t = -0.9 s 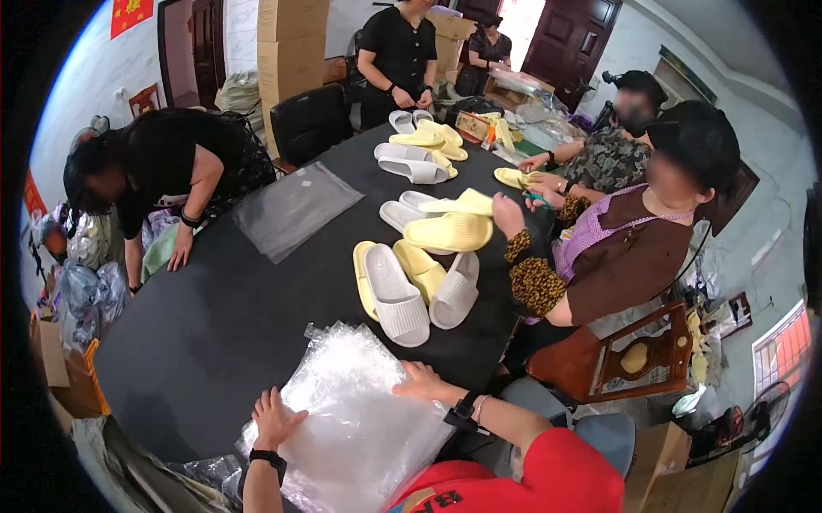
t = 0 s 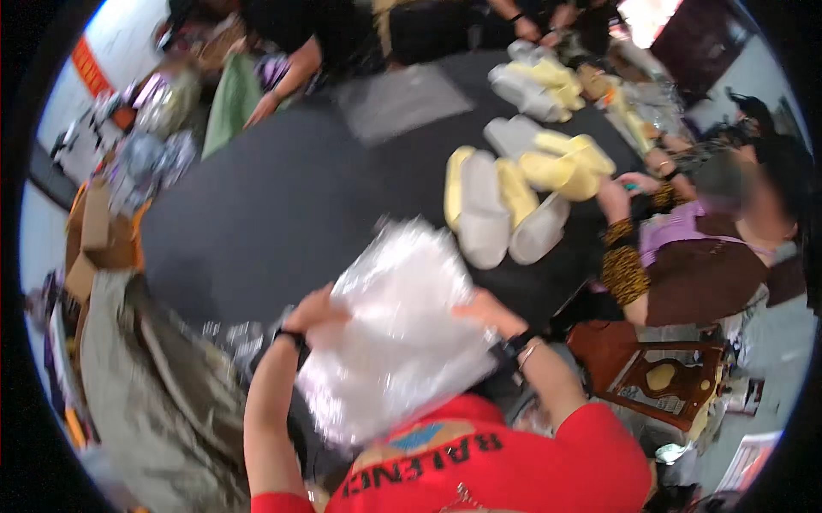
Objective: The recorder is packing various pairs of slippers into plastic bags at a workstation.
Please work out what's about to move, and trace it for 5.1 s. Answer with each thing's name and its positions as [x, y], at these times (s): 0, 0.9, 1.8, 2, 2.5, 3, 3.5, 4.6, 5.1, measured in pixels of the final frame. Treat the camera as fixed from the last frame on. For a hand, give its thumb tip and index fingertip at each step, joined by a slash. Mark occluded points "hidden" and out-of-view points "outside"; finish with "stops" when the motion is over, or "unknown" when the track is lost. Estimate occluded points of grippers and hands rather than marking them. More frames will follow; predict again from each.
stack of clear plastic bags: [392, 331] [366, 334] [362, 332] [364, 333] [361, 332] [372, 334] [374, 336] [376, 335] [364, 338]
left hand: [346, 318]/[329, 291] [303, 390]/[292, 379] [330, 425]/[313, 415] [324, 419]/[305, 416] [317, 405]/[284, 398] [340, 309]/[313, 271] [342, 306]/[330, 279] [341, 319]/[320, 290] [390, 415]/[377, 380]
right hand: [451, 311]/[449, 298] [443, 305]/[450, 287] [432, 314]/[450, 289] [434, 315]/[448, 289] [436, 320]/[448, 294] [446, 314]/[450, 297] [447, 321]/[449, 303] [430, 327]/[442, 309] [417, 387]/[396, 356]

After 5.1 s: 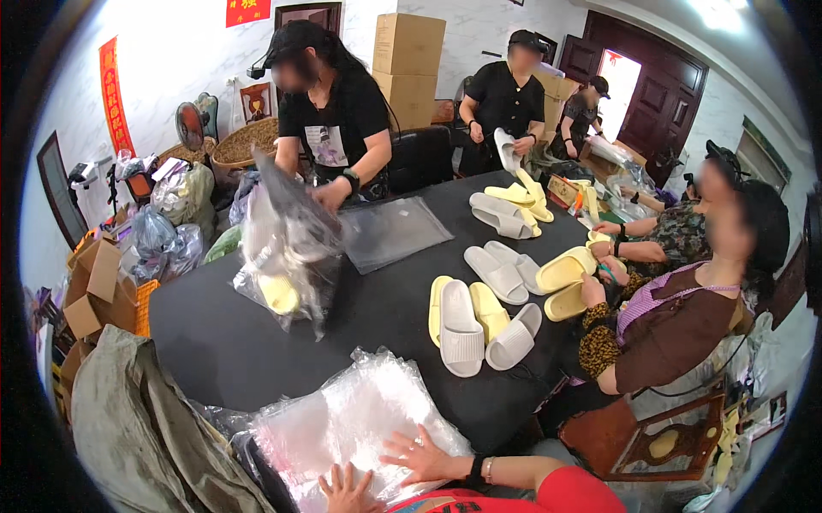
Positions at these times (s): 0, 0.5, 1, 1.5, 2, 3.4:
bagged pair of yellow slippers: [225, 430] [225, 430] [225, 430] [205, 431] [199, 444] [360, 453]
left hand: [381, 504]/[368, 473] [330, 470]/[325, 456] [211, 477]/[181, 468] [238, 460]/[215, 436] [168, 420]/[170, 413] [313, 478]/[313, 470]

